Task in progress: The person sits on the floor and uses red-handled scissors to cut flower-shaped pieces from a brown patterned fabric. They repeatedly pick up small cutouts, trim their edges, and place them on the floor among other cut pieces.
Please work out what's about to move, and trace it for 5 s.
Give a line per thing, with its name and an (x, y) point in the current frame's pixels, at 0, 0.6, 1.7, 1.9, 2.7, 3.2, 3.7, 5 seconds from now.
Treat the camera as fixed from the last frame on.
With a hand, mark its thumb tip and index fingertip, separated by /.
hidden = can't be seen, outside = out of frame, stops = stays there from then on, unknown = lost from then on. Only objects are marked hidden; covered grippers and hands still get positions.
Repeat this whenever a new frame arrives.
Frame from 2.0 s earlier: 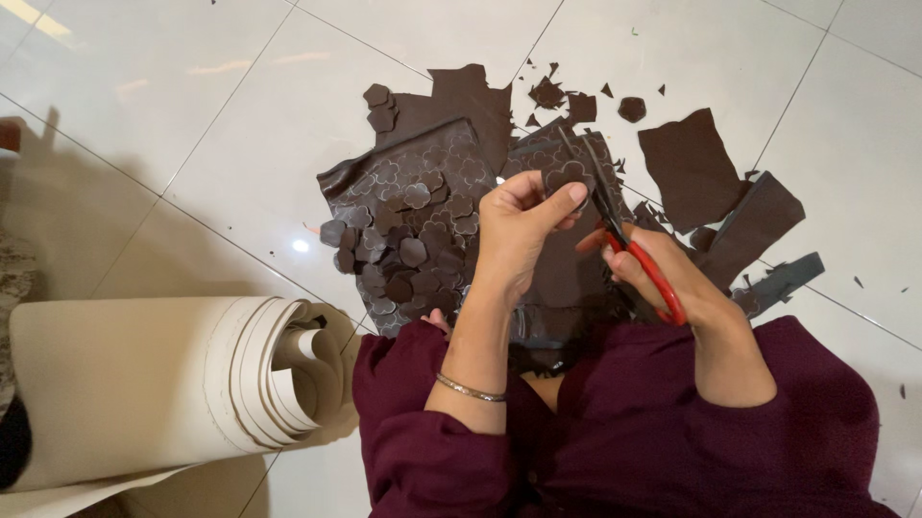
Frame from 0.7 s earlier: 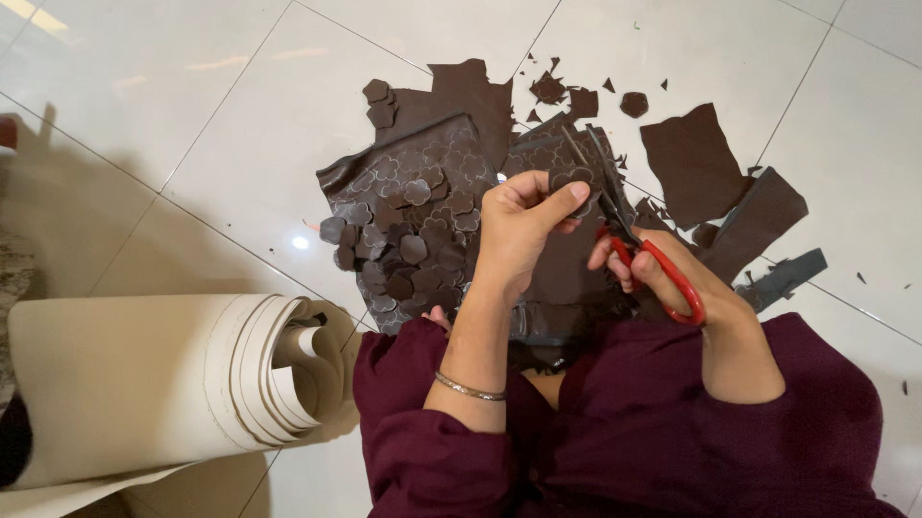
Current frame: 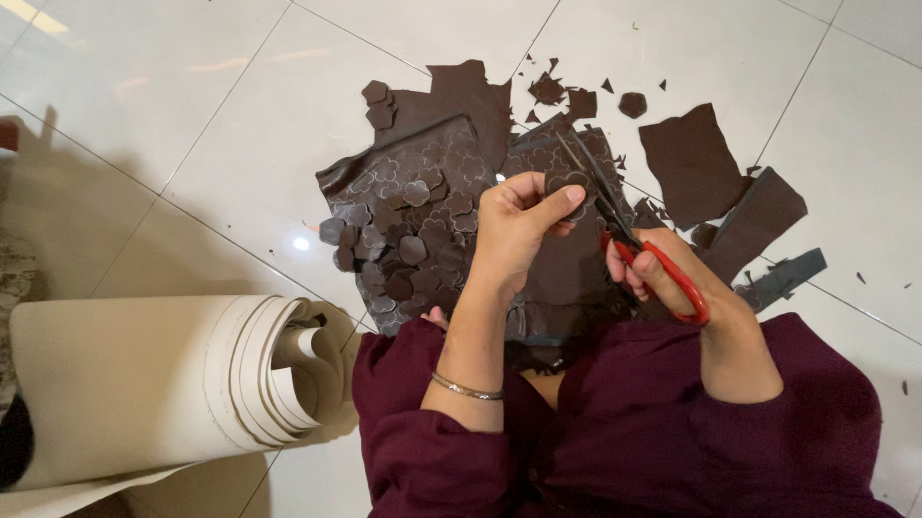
red-handled scissors: (624, 233) (648, 212) (602, 235) stops
left hand: (576, 189)/(570, 197) (558, 182)/(559, 185) (570, 181)/(547, 168) (574, 181)/(549, 170) stops
right hand: (651, 259)/(628, 281) (647, 229)/(607, 242) (601, 251)/(560, 247) (608, 251)/(563, 249) (626, 252)/(589, 265) (640, 253)/(584, 268) (648, 255)/(608, 273) (626, 253)/(591, 269)

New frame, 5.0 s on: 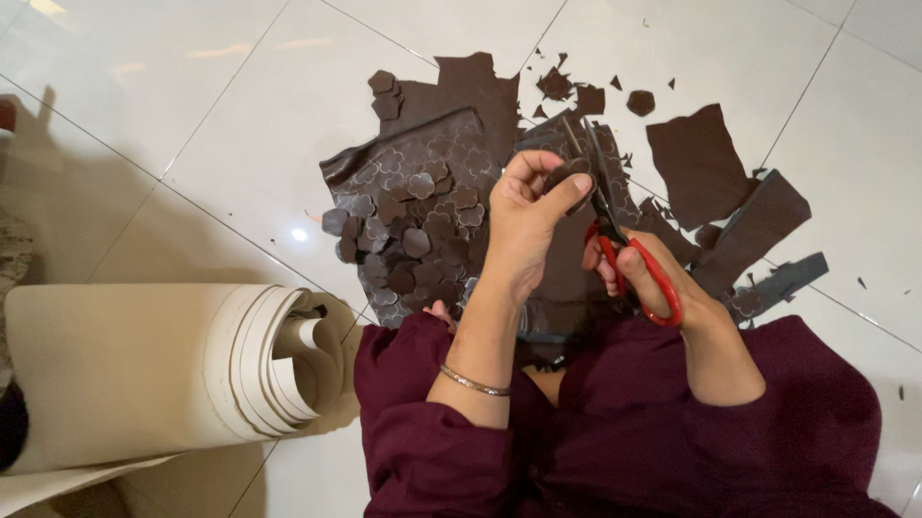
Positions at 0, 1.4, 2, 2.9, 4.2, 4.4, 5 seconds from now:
red-handled scissors: (612, 227) (611, 225) (621, 234) (664, 208) (658, 211) (630, 225) (623, 234)
small brown flower-shaped fabric cutout: (569, 180) (569, 180) (576, 195) (584, 167) (563, 173) (561, 169) (578, 179)
left hand: (583, 178)/(562, 163) (581, 176)/(561, 165) (592, 185)/(596, 180) (573, 179)/(565, 163) (568, 183)/(563, 162) (566, 171)/(563, 166) (585, 179)/(581, 180)
right hand: (631, 251)/(594, 267) (635, 250)/(611, 272) (605, 269)/(595, 270) (675, 232)/(634, 224) (641, 229)/(625, 222) (619, 249)/(609, 240) (625, 257)/(599, 251)

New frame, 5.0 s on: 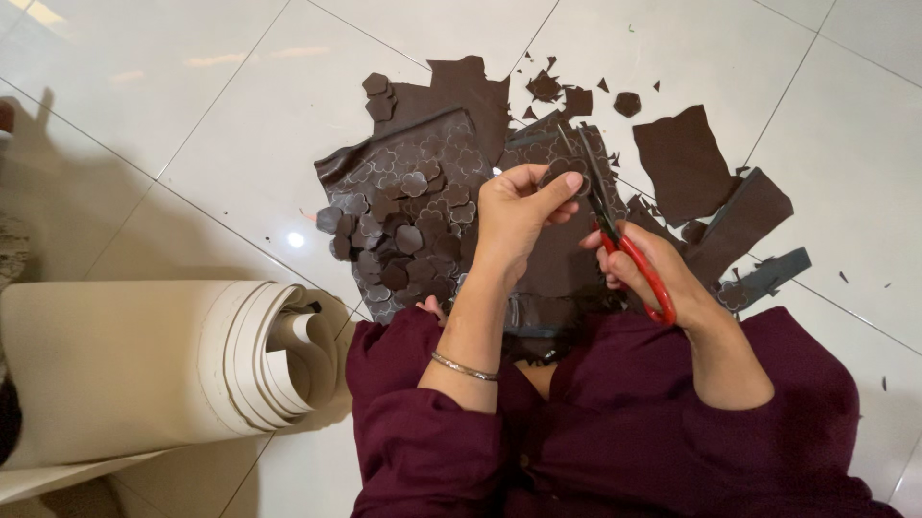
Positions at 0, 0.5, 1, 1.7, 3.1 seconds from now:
right hand: (613, 252)/(589, 248) (623, 254)/(593, 254) (632, 256)/(602, 262) (644, 258)/(617, 267) (641, 263)/(617, 272)

